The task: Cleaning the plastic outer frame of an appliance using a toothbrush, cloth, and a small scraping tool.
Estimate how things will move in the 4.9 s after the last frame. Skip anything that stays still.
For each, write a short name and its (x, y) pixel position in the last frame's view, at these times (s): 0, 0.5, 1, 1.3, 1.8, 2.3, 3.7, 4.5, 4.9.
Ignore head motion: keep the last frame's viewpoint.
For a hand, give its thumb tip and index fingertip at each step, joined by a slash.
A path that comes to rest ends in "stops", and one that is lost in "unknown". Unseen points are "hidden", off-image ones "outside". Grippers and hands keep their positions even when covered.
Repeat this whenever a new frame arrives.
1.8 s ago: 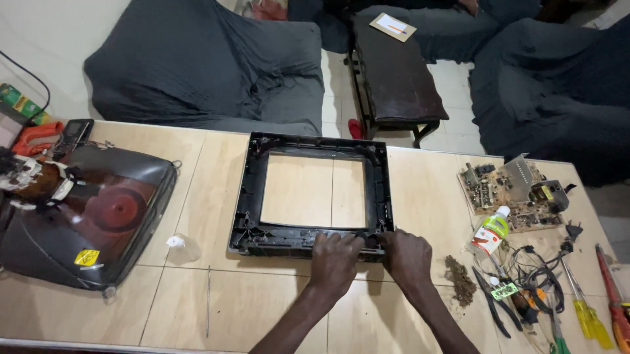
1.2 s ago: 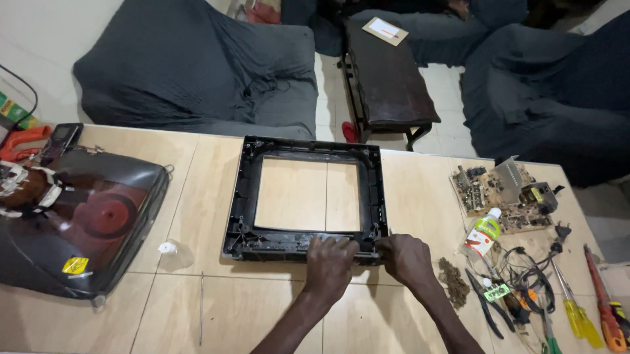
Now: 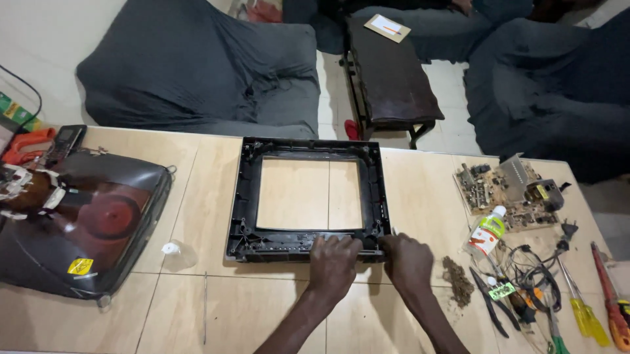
black plastic TV frame: (310, 201) (309, 200) (311, 202) (312, 199) (314, 200) (312, 200) (312, 229) (315, 222) (316, 223)
small black cloth: (369, 242) (369, 241) (367, 234) (362, 234) (350, 223) (348, 218) hidden (374, 244) (368, 191)
thin metal scraping tool: hidden hidden (385, 246) (386, 248) (383, 231) (381, 222) (375, 229) (384, 244) (386, 243)
left hand: (344, 257)/(356, 254) (345, 255)/(356, 253) (344, 257)/(357, 255) (348, 256)/(357, 254) (350, 258)/(358, 256) (351, 261)/(360, 256) (359, 305)/(362, 286) (367, 271)/(377, 246) (378, 213)/(376, 195)
right hand: (396, 259)/(383, 245) (394, 254)/(382, 249) (395, 254)/(384, 253) (398, 254)/(389, 252) (406, 235)/(400, 230) (393, 232)/(391, 222) (381, 236)/(389, 230) (391, 263)/(393, 254) (395, 260)/(393, 256)

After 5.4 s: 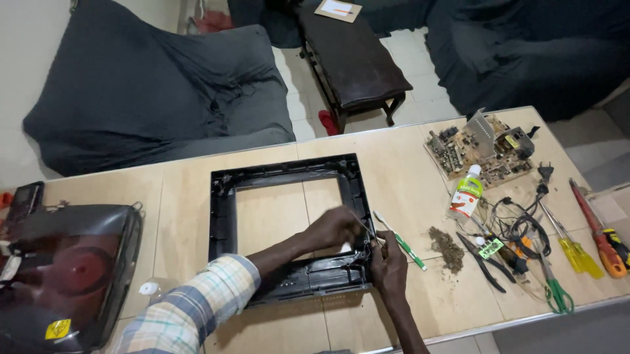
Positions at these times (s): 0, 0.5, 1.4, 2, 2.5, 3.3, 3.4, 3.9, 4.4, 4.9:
black plastic TV frame: (291, 228) (294, 225) (292, 221) (291, 221) (292, 224) (292, 220) stops
small black cloth: (356, 236) (352, 184) (353, 186) (354, 183) (353, 193) (360, 208) (348, 198) (352, 197) (353, 223) (351, 222)
thin metal scraping tool: (366, 229) (369, 227) (360, 224) (361, 226) (361, 228) (359, 227) (355, 226) (356, 224) (357, 221) (353, 219)
left hand: (349, 230)/(355, 232) (350, 195)/(361, 183) (361, 202)/(359, 183) (356, 207)/(358, 182) (356, 205)/(354, 200) (364, 215)/(364, 206) (358, 216)/(363, 205) (357, 214)/(362, 207) (352, 234)/(359, 218) (352, 235)/(363, 221)
right hand: (376, 243)/(375, 238) (377, 242)/(376, 236) (375, 241)/(375, 233) (376, 242)/(375, 236) (374, 240)/(374, 232) (372, 238)/(374, 232) (371, 237)/(374, 231) (371, 236)/(375, 229) (370, 230)/(372, 223) (368, 231)/(371, 224)

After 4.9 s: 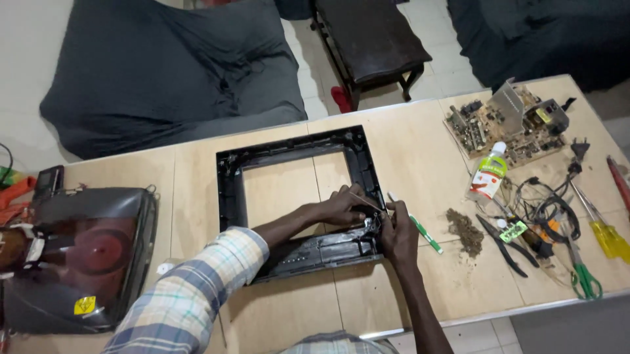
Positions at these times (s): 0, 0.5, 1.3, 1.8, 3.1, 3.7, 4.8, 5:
small black cloth: (364, 205) (369, 209) (369, 213) (373, 212) (370, 210) (373, 214) (371, 214) (373, 207)
thin metal scraping tool: (367, 203) (387, 210) (384, 206) (388, 214) (386, 216) (385, 221) hidden hidden
left hand: (365, 218)/(377, 203) (372, 216)/(377, 203) (368, 244)/(382, 200) (366, 240)/(381, 196) stops
right hand: (383, 214)/(386, 207) (401, 216)/(402, 210) (391, 206)/(389, 204) (396, 216)/(393, 213) (393, 217)/(392, 222) (392, 217)/(390, 218) (379, 215)/(377, 215) (381, 215)/(381, 216)

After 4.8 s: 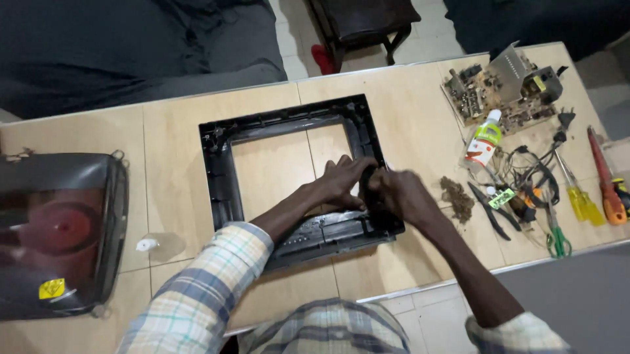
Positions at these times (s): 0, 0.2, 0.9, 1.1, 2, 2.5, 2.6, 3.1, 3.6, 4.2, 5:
small black cloth: (370, 187) (373, 180) (370, 193) (370, 190) (359, 218) (271, 241) (273, 236) (291, 233) (284, 235) (287, 240) (249, 209)
thin metal scraping tool: hidden hidden hidden hidden (372, 203) (292, 234) (308, 228) (323, 221) (311, 235) (303, 240) (287, 222)
left hand: (365, 211)/(376, 166) (366, 210)/(374, 164) (368, 216)/(374, 168) (368, 216)/(375, 168) (260, 220)/(249, 196) (261, 242)/(250, 225) (260, 243)/(250, 228) (259, 242)/(251, 228) stops
right hand: (379, 188)/(376, 187) (382, 188)/(380, 189) (387, 196)/(384, 192) (381, 183)/(382, 187) (376, 194)/(371, 193) (296, 221)/(294, 226) (310, 216)/(308, 223) (323, 205)/(320, 213) (327, 231)/(325, 237) (325, 241)/(312, 246) (304, 219)/(296, 221)

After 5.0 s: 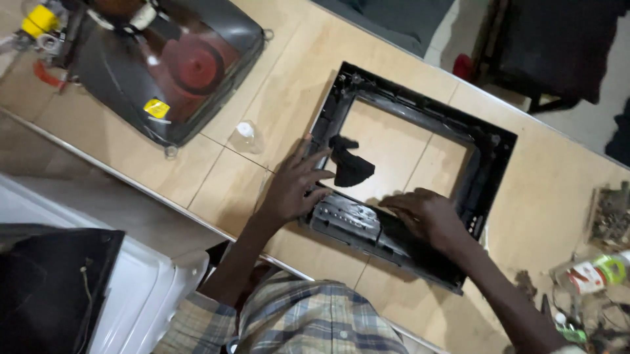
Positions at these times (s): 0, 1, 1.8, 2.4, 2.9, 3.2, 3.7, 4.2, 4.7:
black plastic TV frame: (406, 177) (398, 178) (390, 175) (393, 175) (389, 174) stops
small black cloth: (349, 164) (381, 115) (365, 94) (355, 97) (348, 100) (338, 128) (352, 92) (350, 104) (410, 120)
thin metal scraping tool: (374, 202) (387, 96) (373, 101) (373, 85) (368, 89) (364, 92) (358, 96) (353, 120) (425, 111)
left hand: (331, 194)/(333, 178) (331, 196)/(324, 137) (341, 146)/(325, 87) stops
right hand: (392, 210)/(382, 206) (401, 111)/(401, 96) (390, 109)/(379, 101) (388, 98)/(384, 91) (378, 110)/(376, 112) (360, 133)/(351, 133) (370, 102)/(362, 100) (364, 128)/(358, 127) (441, 136)/(427, 120)

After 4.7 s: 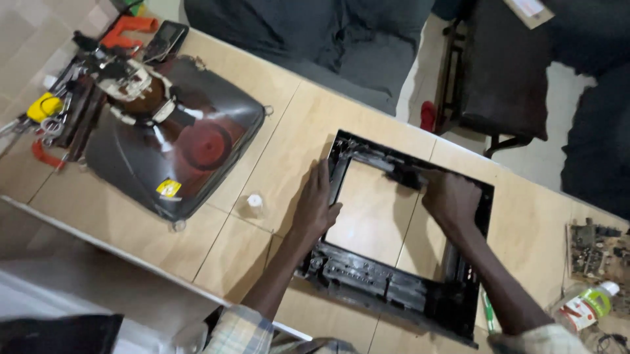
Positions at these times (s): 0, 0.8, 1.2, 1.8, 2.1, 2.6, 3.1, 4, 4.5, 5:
black plastic TV frame: (394, 234) (418, 258) (415, 266) (413, 262) (413, 256) (410, 259) (409, 262) (414, 262) (415, 253) (415, 256)
small black cloth: (406, 177) (375, 193) (439, 198) (416, 192) (442, 188) (435, 189) (450, 197) (450, 193) (434, 190) (449, 183)
thin metal scraping tool: (417, 169) (418, 190) (428, 191) (443, 193) (453, 198) hidden hidden (478, 194) hidden hidden
left hand: (343, 204)/(326, 157) (365, 221)/(343, 163) (354, 205)/(353, 166) (350, 196)/(353, 165) stops
right hand: (435, 191)/(420, 177) (437, 199)/(427, 188) (456, 207)/(453, 200) (453, 210)/(448, 199) (458, 215)/(457, 207) (450, 205)/(449, 204) (474, 206)/(474, 213) (480, 197)/(476, 189) (454, 200)/(453, 196) (457, 194)/(455, 199)

